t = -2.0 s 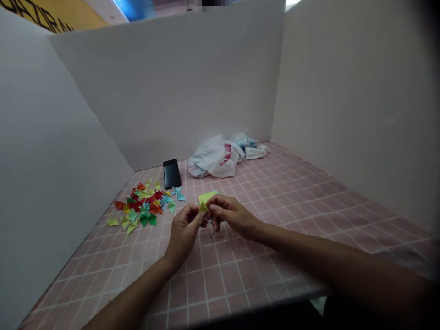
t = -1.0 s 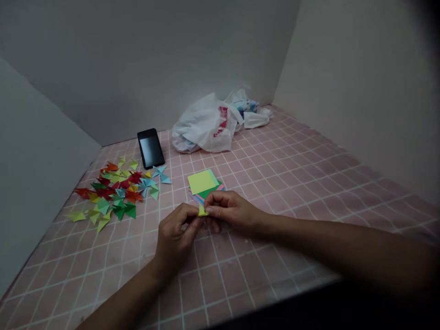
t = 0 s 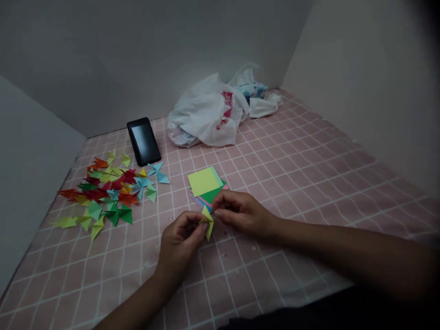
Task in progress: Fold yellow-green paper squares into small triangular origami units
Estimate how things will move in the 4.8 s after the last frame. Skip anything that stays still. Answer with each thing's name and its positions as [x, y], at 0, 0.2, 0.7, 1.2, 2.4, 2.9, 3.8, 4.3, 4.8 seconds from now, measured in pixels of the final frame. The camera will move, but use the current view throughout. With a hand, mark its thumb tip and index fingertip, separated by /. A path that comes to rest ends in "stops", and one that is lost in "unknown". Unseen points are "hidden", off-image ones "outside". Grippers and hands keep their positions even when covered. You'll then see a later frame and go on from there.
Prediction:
right hand: [213, 216]/[215, 214] [211, 221]/[210, 220] [213, 214]/[215, 216] [210, 222]/[210, 219] [211, 230]/[212, 225] [210, 230]/[207, 214] [209, 232]/[207, 216] [211, 230]/[205, 216] [214, 225]/[213, 223]

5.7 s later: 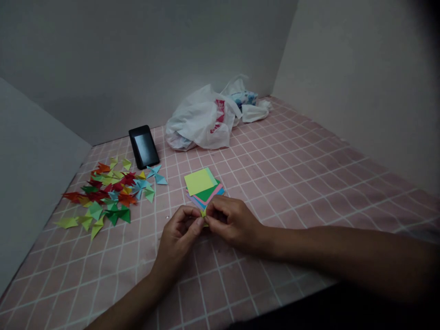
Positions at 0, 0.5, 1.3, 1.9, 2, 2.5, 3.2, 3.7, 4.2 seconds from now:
left hand: [205, 218]/[201, 219] [204, 220]/[202, 220] [206, 224]/[203, 219] [205, 223]/[204, 221] [205, 222]/[204, 221] [201, 217]/[199, 219] [195, 216]/[193, 217] [198, 221]/[199, 223] [200, 222]/[202, 223]
right hand: [205, 218]/[213, 223] [207, 218]/[210, 222] [206, 218]/[209, 223] [206, 219]/[206, 219] [207, 219]/[206, 222] [206, 221]/[192, 217] [206, 219]/[190, 214] [202, 220]/[203, 222] [207, 219]/[209, 225]

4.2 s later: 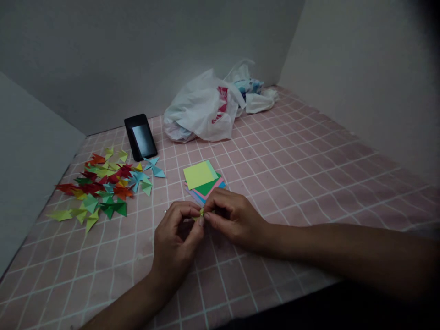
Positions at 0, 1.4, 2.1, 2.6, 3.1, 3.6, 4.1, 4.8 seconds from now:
yellow-green folded origami piece: [202, 213] [199, 213] [199, 217] [201, 201] stops
left hand: [199, 217]/[201, 218] [202, 219]/[195, 210] [195, 217]/[200, 223] [194, 213]/[200, 210] [195, 211]/[197, 220] [197, 212]/[197, 218] [199, 215]/[199, 214] [202, 215]/[200, 214]
right hand: [206, 214]/[209, 220] [203, 213]/[205, 215] [201, 222]/[207, 228] [205, 204]/[205, 208] [208, 212]/[205, 221] [208, 211]/[204, 220] [207, 207]/[203, 214] [206, 206]/[203, 212]

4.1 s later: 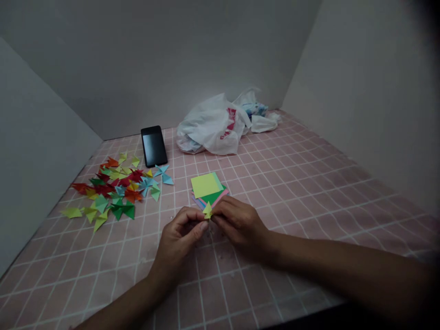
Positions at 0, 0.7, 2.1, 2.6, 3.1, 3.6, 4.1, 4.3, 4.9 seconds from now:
left hand: [206, 223]/[206, 221] [208, 222]/[206, 221] [208, 220]/[202, 220] [202, 220]/[201, 220] [202, 222]/[202, 222] [202, 219]/[199, 219] [202, 216]/[195, 215] [202, 215]/[194, 215] [202, 220]/[201, 219]

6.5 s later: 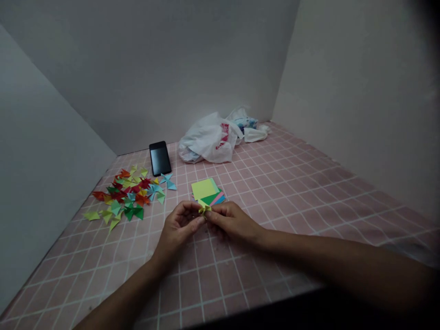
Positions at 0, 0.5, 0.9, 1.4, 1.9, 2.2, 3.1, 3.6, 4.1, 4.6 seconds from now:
yellow-green folded origami piece: [204, 208] [181, 212] [91, 220] [93, 220] [89, 223] [92, 218] stops
left hand: [204, 217]/[199, 210] [182, 217]/[178, 214] [101, 226]/[98, 225] [89, 227]/[91, 225] [88, 223]/[91, 217] [72, 226]/[66, 228] unknown
right hand: [202, 211]/[214, 228] [203, 215]/[208, 227] [201, 219]/[209, 231] [202, 217]/[212, 231] [207, 202]/[217, 216] [206, 204]/[216, 218] [193, 206]/[202, 210] [199, 173]/[203, 179] [215, 192]/[212, 187] [214, 194]/[215, 192]

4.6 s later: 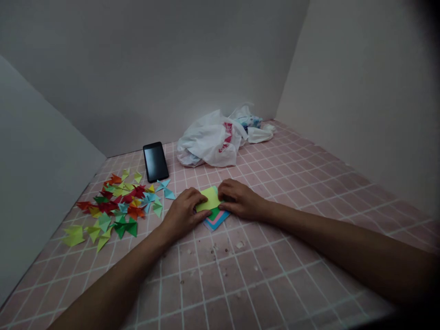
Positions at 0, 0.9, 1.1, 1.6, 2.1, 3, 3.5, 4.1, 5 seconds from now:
left hand: [209, 210]/[208, 203] [210, 215]/[209, 204] [208, 213]/[208, 210] [206, 214]/[204, 215] [209, 220]/[212, 204] [204, 191]/[200, 204] [212, 200]/[207, 205] [200, 200]/[204, 196] [203, 197]/[199, 188]
right hand: [218, 205]/[219, 202] [217, 217]/[216, 204] [218, 215]/[217, 207] [218, 217]/[217, 208] [226, 201]/[220, 205] [221, 199]/[221, 190] [221, 195]/[223, 200] [222, 197]/[213, 184] [221, 205]/[220, 210]

